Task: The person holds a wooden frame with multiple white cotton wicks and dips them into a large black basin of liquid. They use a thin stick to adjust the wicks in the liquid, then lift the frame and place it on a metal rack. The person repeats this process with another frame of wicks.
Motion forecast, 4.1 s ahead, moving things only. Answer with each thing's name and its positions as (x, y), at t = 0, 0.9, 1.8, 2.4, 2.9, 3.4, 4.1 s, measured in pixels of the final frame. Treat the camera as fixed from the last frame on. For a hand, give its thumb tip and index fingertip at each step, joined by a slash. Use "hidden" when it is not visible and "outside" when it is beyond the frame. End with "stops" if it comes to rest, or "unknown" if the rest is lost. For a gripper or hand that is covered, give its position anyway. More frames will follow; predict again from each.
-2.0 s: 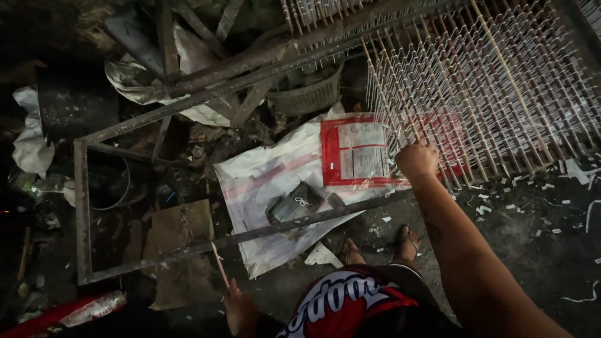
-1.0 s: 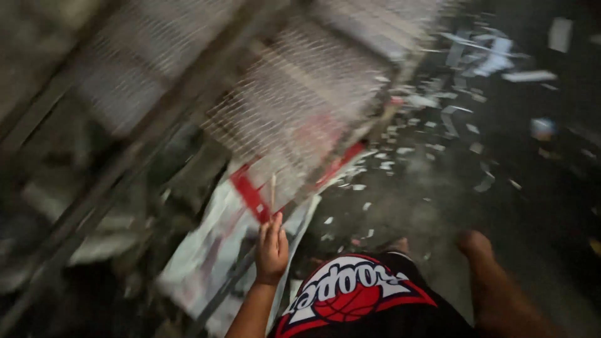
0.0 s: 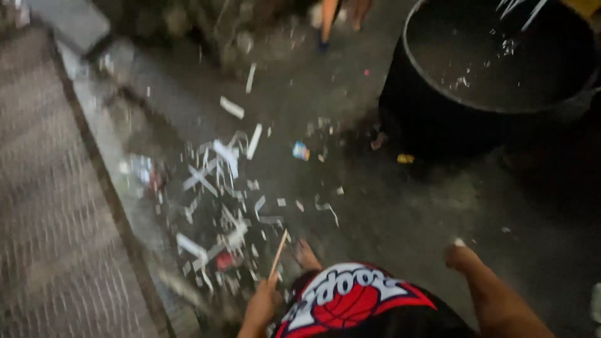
thin wooden stick with white tip: (279, 255) (314, 105) (345, 80) (339, 65) (353, 25) (359, 16) (358, 5)
left hand: (276, 286)/(276, 265) (302, 117)/(307, 114) (332, 82)/(329, 87) (329, 69)/(326, 71) (341, 29)/(346, 31) (347, 14)/(360, 15) outside/(348, 6)
right hand: (451, 261)/(445, 254) (370, 149)/(365, 146) (388, 118)/(385, 116) (377, 95)/(376, 96) (364, 70)/(364, 72) (364, 19)/(365, 15) (366, 8)/(368, 11)

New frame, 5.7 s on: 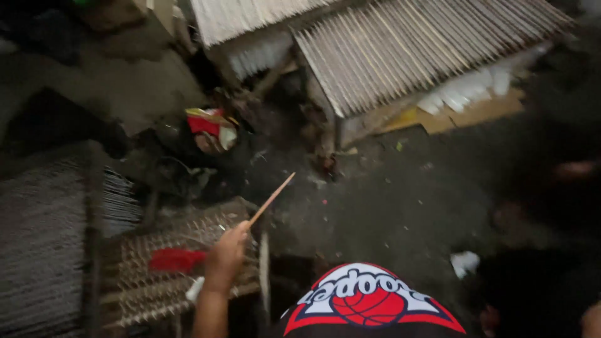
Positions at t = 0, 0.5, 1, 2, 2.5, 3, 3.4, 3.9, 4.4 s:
thin wooden stick with white tip: (269, 201) (235, 173) (247, 109) (181, 107) (186, 117) (190, 111) (176, 122) (157, 132) (159, 137)
left hand: (244, 238)/(249, 224) (223, 208)/(223, 194) (234, 139)/(233, 127) (164, 127)/(167, 122) (175, 133)/(178, 130) (181, 127)/(184, 126) (164, 138)/(170, 136) (138, 151)/(147, 150) (139, 154)/(145, 154)
right hand: (552, 254)/(548, 252) (402, 143)/(405, 146) (370, 59)/(369, 59) (265, 40)/(259, 32) (254, 23)/(251, 23) (224, 34)/(219, 34) (216, 41)/(216, 41) (215, 40)/(216, 41) (223, 46)/(222, 41)

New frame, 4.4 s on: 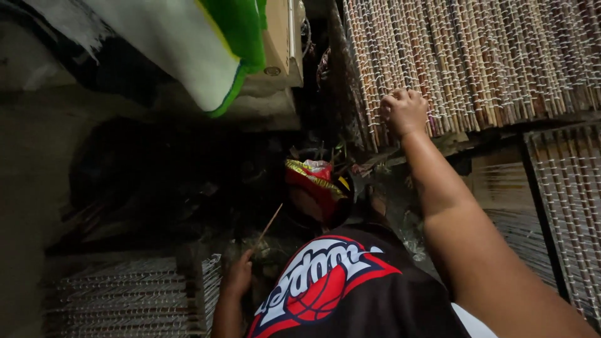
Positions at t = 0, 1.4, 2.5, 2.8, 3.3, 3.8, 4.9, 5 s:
bunch of three wooden rods with white wicks: (363, 68) (363, 68) (363, 68) (363, 68) (363, 68) (363, 69) (377, 67) (377, 66)
right hand: (383, 112)/(384, 104) (387, 102)/(388, 81) (407, 99)/(408, 79) (406, 96)/(411, 71) (377, 130)/(390, 108) (376, 131)/(387, 111) (394, 125)/(406, 108) (394, 124)/(405, 110)

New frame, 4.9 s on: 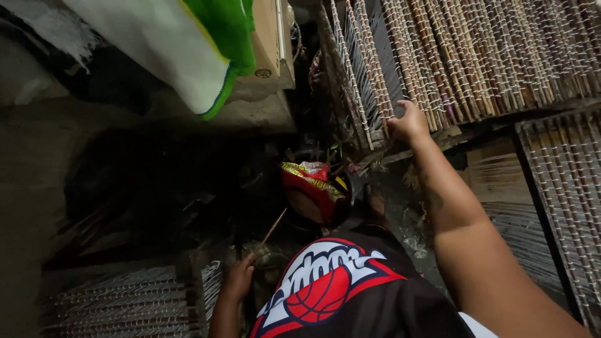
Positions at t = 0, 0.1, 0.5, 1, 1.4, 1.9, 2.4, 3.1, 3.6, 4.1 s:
right hand: (387, 120)/(398, 103) (387, 120)/(397, 104) (385, 123)/(392, 123) (383, 124)/(389, 127) (376, 129)/(381, 133) (378, 122)/(378, 116) (374, 123)/(373, 113) (374, 123)/(375, 115) (380, 132)/(376, 120) (397, 117)/(395, 117)

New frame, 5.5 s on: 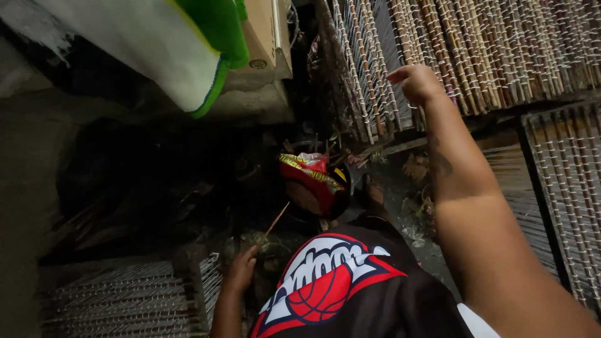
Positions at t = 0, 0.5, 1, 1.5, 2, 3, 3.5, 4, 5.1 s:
thin wooden stick with white tip: (275, 222) (275, 223) (274, 224) (275, 224) (276, 226) (271, 225) (271, 221) (343, 186) outside
bunch of three wooden rods with white wicks: (366, 58) (366, 58) (366, 58) (366, 58) (369, 59) (369, 41) (381, 13) outside outside
left hand: (254, 258)/(257, 245) (254, 259)/(258, 245) (252, 261)/(256, 247) (253, 260)/(257, 246) (256, 261)/(257, 247) (252, 262)/(255, 248) (255, 252)/(257, 239) (307, 199)/(323, 190) outside
right hand: (413, 90)/(388, 81) (392, 88)/(379, 84) (404, 81)/(381, 75) (403, 85)/(381, 80) (375, 85)/(378, 84) (376, 82)/(385, 97) (400, 68)/(409, 82) (590, 86)/(592, 83) outside

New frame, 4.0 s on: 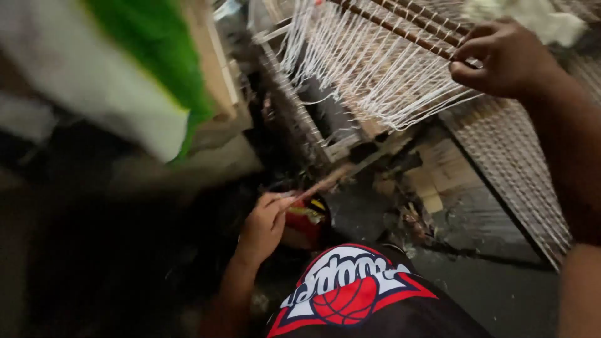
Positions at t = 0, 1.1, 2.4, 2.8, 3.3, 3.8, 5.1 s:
thin wooden stick with white tip: (310, 192) outside outside outside outside outside outside
bunch of three wooden rods with white wicks: (404, 21) outside outside outside outside outside outside
left hand: (283, 212)/(294, 199) outside outside outside outside outside outside
right hand: (453, 69)/(454, 68) outside outside outside outside outside outside

